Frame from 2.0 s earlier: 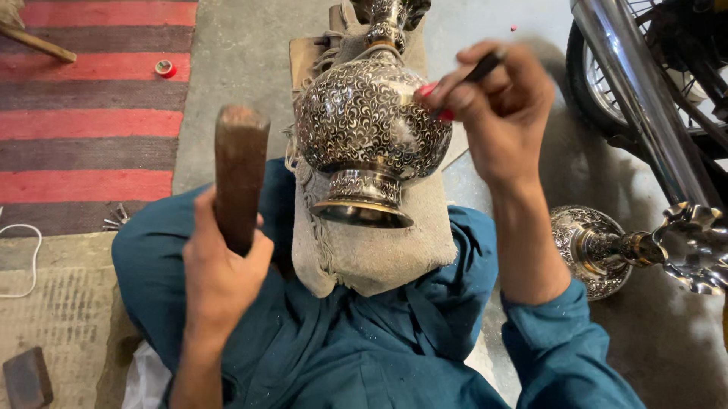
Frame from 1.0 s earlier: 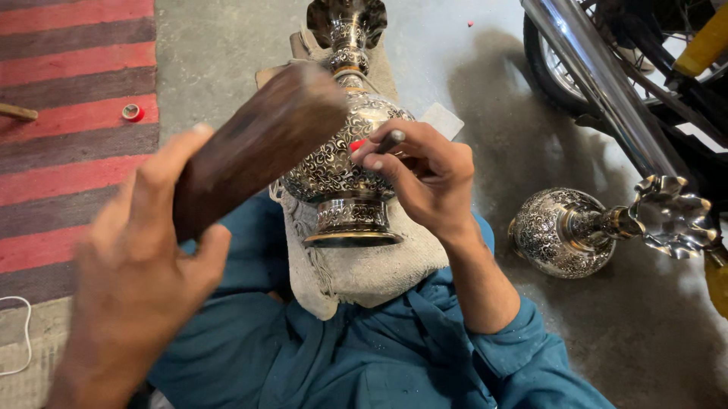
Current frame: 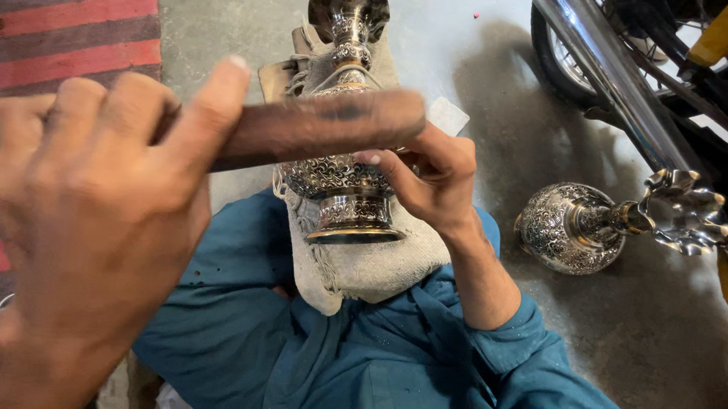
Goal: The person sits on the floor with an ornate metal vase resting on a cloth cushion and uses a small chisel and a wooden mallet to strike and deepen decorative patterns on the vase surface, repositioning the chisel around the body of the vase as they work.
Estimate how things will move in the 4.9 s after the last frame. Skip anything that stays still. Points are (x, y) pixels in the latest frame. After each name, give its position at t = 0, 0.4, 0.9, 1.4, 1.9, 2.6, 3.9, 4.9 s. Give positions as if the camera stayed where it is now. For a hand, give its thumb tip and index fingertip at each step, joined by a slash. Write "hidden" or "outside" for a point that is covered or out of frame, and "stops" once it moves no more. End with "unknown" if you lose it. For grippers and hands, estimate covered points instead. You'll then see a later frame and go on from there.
dark wooden mallet: (256, 136) (256, 133) (251, 115) (231, 136) (240, 111) (244, 133) (202, 127) (215, 168)
small metal chisel with red tape: (381, 144) (380, 146) (379, 146) (374, 148) (380, 141) hidden (379, 134) (355, 128)
left hand: (197, 154)/(234, 68) (191, 149)/(222, 75) (175, 131)/(213, 75) (179, 140)/(213, 80) (202, 173)/(194, 74) (190, 130)/(229, 61) (164, 158)/(173, 86) (220, 225)/(178, 158)
right hand: (369, 154)/(373, 143) (368, 153)/(372, 139) (369, 154)/(369, 138) (369, 153)/(364, 130) (369, 150)/(371, 125) (366, 151)/(367, 133) (375, 145)/(370, 122) (348, 149)/(340, 110)

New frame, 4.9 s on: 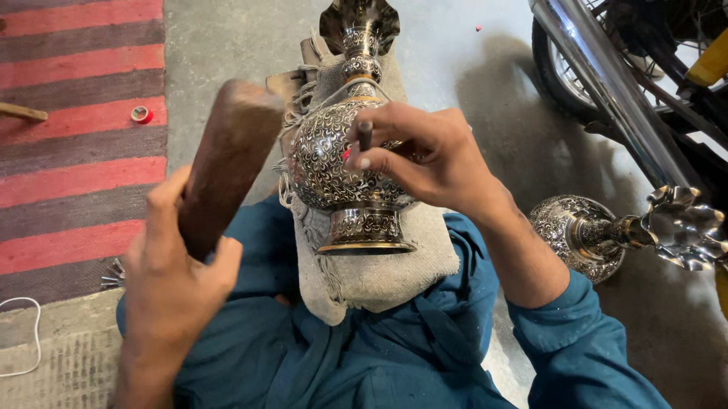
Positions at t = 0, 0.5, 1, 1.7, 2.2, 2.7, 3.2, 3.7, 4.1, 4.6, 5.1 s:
dark wooden mallet: (222, 176) (235, 162) (231, 134) (228, 120) (228, 150) (200, 129) (216, 158) (225, 141) (238, 142) (224, 127) (228, 152)
small metal chisel with red tape: (364, 140) (363, 142) (362, 138) (362, 137) (360, 137) (356, 137) (381, 123) (360, 127) (363, 130) (369, 124) (348, 141)
left hand: (225, 233)/(186, 166) (214, 204)/(193, 109) (217, 182)/(186, 93) (219, 196)/(211, 107) (204, 190)/(194, 102) (195, 184)/(196, 107) (217, 213)/(187, 151) (218, 198)/(188, 126) (214, 184)/(200, 96) (200, 183)/(189, 101) (212, 195)/(191, 105)
right hand: (356, 160)/(349, 122) (356, 157)/(352, 129) (356, 156)/(350, 128) (359, 156)/(349, 127) (357, 158)/(346, 129) (357, 158)/(343, 122) (375, 138)/(368, 117) (359, 151)/(344, 115) (361, 151)/(345, 118) (363, 147)/(350, 117) (353, 162)/(338, 133)

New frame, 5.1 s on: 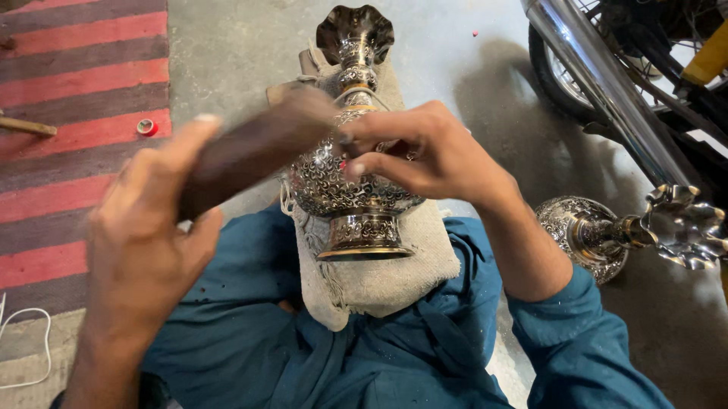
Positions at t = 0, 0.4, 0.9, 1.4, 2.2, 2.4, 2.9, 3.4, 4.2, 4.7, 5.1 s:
dark wooden mallet: (233, 161) (229, 249) (241, 291) (258, 353) (296, 305) (282, 298) (273, 278) (273, 243) (278, 227) (281, 220) (258, 207)
small metal chisel with red tape: (349, 148) (459, 106) hidden hidden (466, 161) (422, 146) (353, 155) (364, 152) (368, 143) (369, 146) (368, 139)
left hand: (218, 204)/(196, 117) (241, 287)/(219, 253) (321, 267)/(307, 236) (327, 243)/(325, 229) (311, 324)/(289, 284) (295, 327)/(277, 311) (303, 303)/(268, 273) (289, 267)/(243, 235) (272, 243)/(239, 198) (257, 231)/(231, 189) (273, 236)/(219, 190)
right hand: (354, 169)/(339, 141) (452, 104)/(451, 98) (393, 250)/(393, 244) (407, 237)/(409, 240) (466, 179)/(461, 169) (429, 162)/(416, 148) (366, 172)/(351, 157) (370, 163)/(353, 143) (376, 161)/(378, 148) (376, 159)/(359, 143) (373, 156)/(360, 137)

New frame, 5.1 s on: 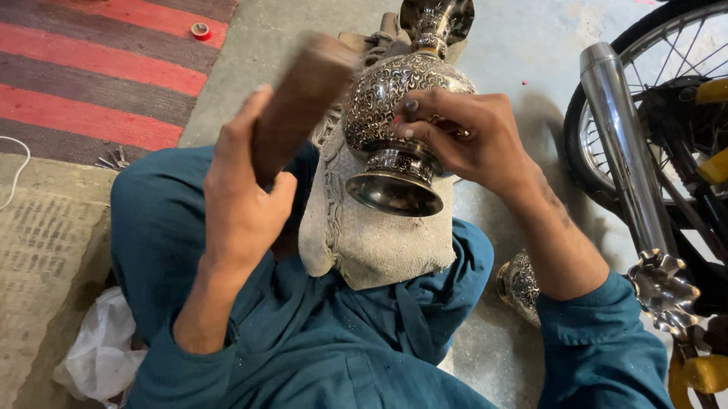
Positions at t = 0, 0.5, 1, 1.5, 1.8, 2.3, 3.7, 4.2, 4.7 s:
dark wooden mallet: (290, 119) (295, 134) (282, 154) (324, 143) (322, 132) (315, 148) (258, 137) (252, 142) (281, 163)
small metal chisel with red tape: (407, 112) (397, 118) (407, 124) (407, 126) (407, 126) hidden (392, 134) (427, 108) (421, 120)
left hand: (281, 168)/(257, 94) (263, 160)/(265, 100) (290, 201)/(262, 141) (277, 164)/(291, 106) (285, 167)/(289, 101) (269, 161)/(283, 116) (254, 157)/(257, 107) (259, 186)/(232, 125) (280, 209)/(255, 145)
right hand: (405, 131)/(401, 107) (397, 136)/(393, 109) (405, 137)/(401, 115) (405, 138)/(403, 121) (404, 140)/(402, 128) (407, 142)/(405, 132) (397, 148)/(395, 133) (413, 127)/(410, 104) (410, 133)/(409, 114)

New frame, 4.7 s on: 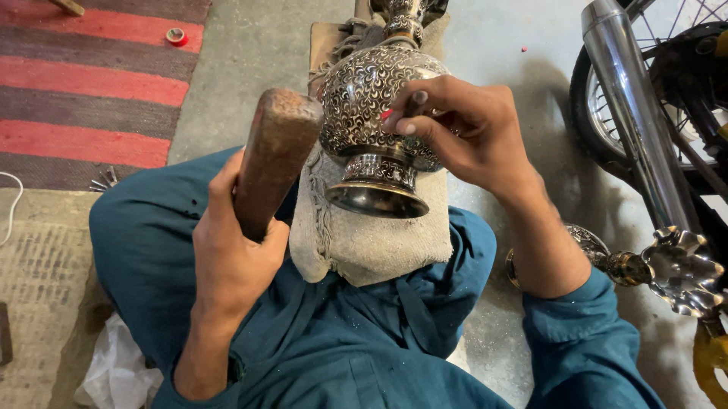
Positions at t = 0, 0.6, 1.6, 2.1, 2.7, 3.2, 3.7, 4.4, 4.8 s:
dark wooden mallet: (268, 170) (295, 125) (292, 131) (269, 117) (278, 144) (300, 128) (279, 133) stops
small metal chisel with red tape: (412, 108) (412, 117) (406, 115) (403, 114) (396, 115) (397, 118) (394, 114) stops
left hand: (277, 215)/(241, 154) (240, 168)/(255, 95) (241, 138)/(266, 80) (219, 122)/(246, 65) (272, 193)/(239, 114) (252, 160)/(252, 110) (240, 147)/(240, 97) (242, 149)/(242, 102) (239, 152)/(236, 92)
right hand: (402, 123)/(398, 103) (405, 126)/(403, 98) (402, 131)/(398, 111) (398, 128)/(395, 112) (392, 129)/(385, 104) (395, 134)/(392, 115) (393, 129)/(389, 108) (393, 134)/(383, 111) (393, 136)/(383, 113)

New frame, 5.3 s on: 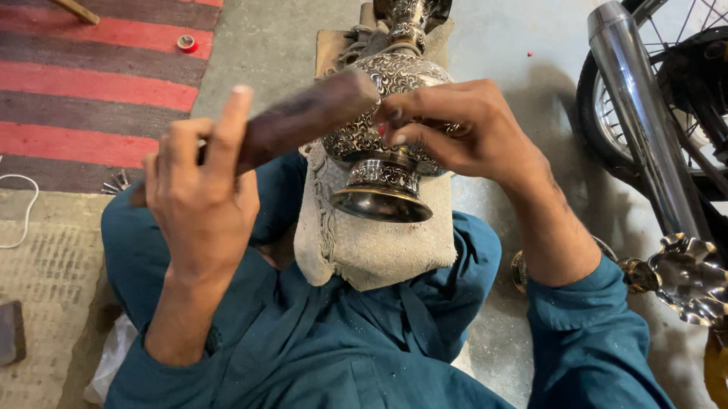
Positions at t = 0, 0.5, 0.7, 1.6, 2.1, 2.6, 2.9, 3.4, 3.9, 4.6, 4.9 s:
dark wooden mallet: (275, 131) (264, 120) (297, 138) (278, 131) (260, 127) (246, 145) (267, 129) (298, 109) (292, 107) (270, 121) (248, 111)
small metal chisel with red tape: (392, 120) (398, 119) (397, 119) (390, 120) (381, 121) (410, 110) (405, 112) (399, 114) (397, 116) (391, 122) (386, 120)
left hand: (239, 161)/(239, 97) (268, 171)/(222, 93) (253, 158)/(253, 88) (234, 153)/(239, 93) (231, 145)/(238, 96) (260, 199)/(235, 150) (262, 192)/(230, 111) (237, 149)/(254, 66) (227, 139)/(257, 75) (217, 134)/(231, 61) (233, 134)/(217, 64)
right hand: (394, 136)/(382, 110) (395, 133)/(394, 106) (394, 138)/(394, 120) (392, 136)/(382, 113) (388, 139)/(376, 109) (404, 127)/(398, 104) (396, 128)/(396, 101) (390, 131)/(389, 110) (390, 136)/(389, 116) (390, 141)/(379, 109) (388, 142)/(378, 111)

